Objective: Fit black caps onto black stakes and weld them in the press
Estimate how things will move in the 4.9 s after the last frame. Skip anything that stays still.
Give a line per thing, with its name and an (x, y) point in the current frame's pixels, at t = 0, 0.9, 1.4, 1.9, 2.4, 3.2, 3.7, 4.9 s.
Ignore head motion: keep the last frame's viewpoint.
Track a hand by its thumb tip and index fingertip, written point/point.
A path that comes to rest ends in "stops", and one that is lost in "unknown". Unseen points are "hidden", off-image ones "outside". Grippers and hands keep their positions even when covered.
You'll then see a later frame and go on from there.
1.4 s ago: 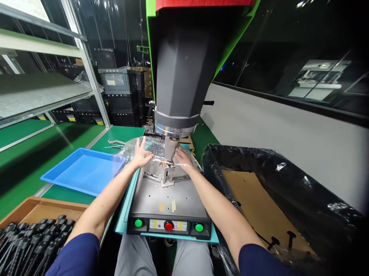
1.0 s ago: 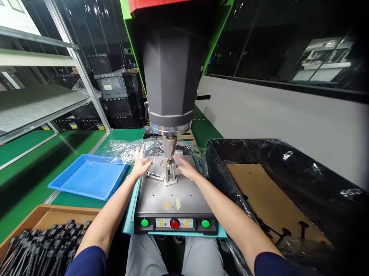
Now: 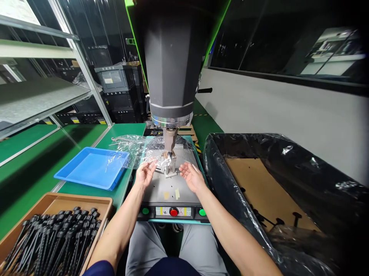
left hand: (148, 164)/(146, 163) (145, 167)/(144, 167) (146, 167)/(145, 167) (159, 171)/(156, 169) (174, 160)/(168, 158) (164, 172)/(161, 163) (148, 211)/(146, 219) (158, 164)/(158, 164)
right hand: (187, 162)/(185, 164) (184, 169)/(181, 170) (184, 170)/(180, 172) (180, 198)/(173, 195) (183, 212)/(177, 211) (194, 214)/(190, 216) (202, 214)/(200, 216) (175, 166)/(176, 156)

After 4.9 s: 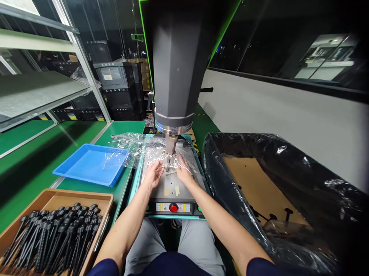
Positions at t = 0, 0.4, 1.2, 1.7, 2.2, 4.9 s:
black stake with cap: hidden (172, 158) (172, 180) (167, 193) (161, 195) hidden
left hand: (159, 161)/(158, 162) (162, 161)/(159, 162) (160, 161)/(158, 163) (167, 200)/(166, 196) (160, 203)/(162, 201) outside
right hand: (175, 164)/(177, 154) (172, 161)/(174, 151) (174, 174)/(173, 169) (167, 197)/(165, 187) (158, 201)/(155, 199) unknown

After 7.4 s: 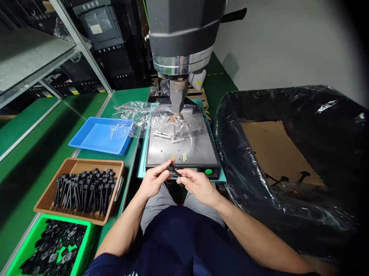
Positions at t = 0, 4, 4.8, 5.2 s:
black stake: (178, 173) (178, 125) hidden hidden
black cap: (171, 167) (178, 120) hidden hidden
left hand: (169, 173)/(172, 161) (165, 130)/(163, 131) (166, 133)/(163, 133) (166, 133)/(163, 133)
right hand: (181, 178)/(175, 173) (183, 133)/(180, 124) (195, 137)/(197, 129) (196, 150)/(195, 143)

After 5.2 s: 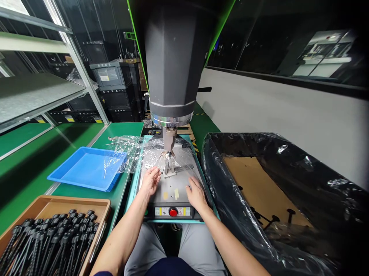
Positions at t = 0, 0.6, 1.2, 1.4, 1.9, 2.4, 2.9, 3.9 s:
clear plastic film: (148, 156) (147, 155) (147, 155) (147, 155) (149, 157) (148, 156) (146, 154) (141, 164)
black stake: hidden hidden hidden hidden hidden (171, 161) (169, 158) (162, 197)
black cap: hidden hidden hidden hidden hidden (170, 158) (169, 154) (164, 190)
left hand: (159, 168)/(156, 168) (149, 213)/(147, 218) (150, 206)/(149, 212) (157, 194)/(156, 196) (160, 167)/(159, 166) (160, 165)/(156, 163) (159, 160)/(155, 157) (163, 209)/(161, 207)
right hand: (188, 186)/(187, 178) (204, 212)/(212, 202) (199, 204)/(204, 196) (180, 196)/(178, 187) (174, 172)/(175, 160) (171, 162)/(172, 152) (168, 155)/(167, 151) (160, 198)/(161, 187)

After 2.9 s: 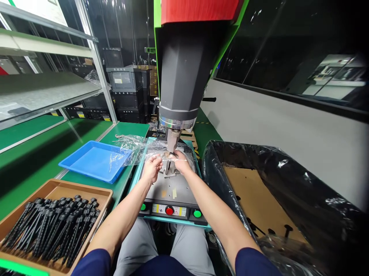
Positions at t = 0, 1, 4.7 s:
black stake: (171, 158) (161, 190) hidden
black cap: (171, 154) (164, 184) hidden
left hand: (162, 158)/(159, 155) (162, 201)/(160, 199) (142, 209)/(144, 200)
right hand: (171, 154)/(169, 152) (160, 190)/(162, 181) unknown

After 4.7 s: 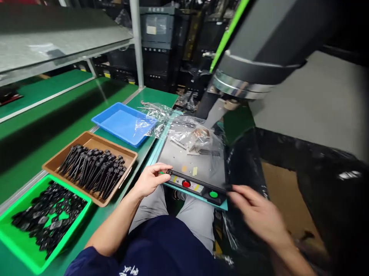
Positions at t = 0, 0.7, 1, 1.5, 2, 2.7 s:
black stake: hidden (183, 191) (185, 192) (186, 191) (198, 193) (200, 145)
black cap: (169, 172) (181, 186) (182, 188) (184, 188) (191, 172) (206, 136)
left hand: (170, 177)/(171, 169) (180, 190)/(184, 180) (180, 191)/(185, 182) (183, 190)/(188, 181) (189, 170)/(189, 168) (186, 132)/(183, 133)

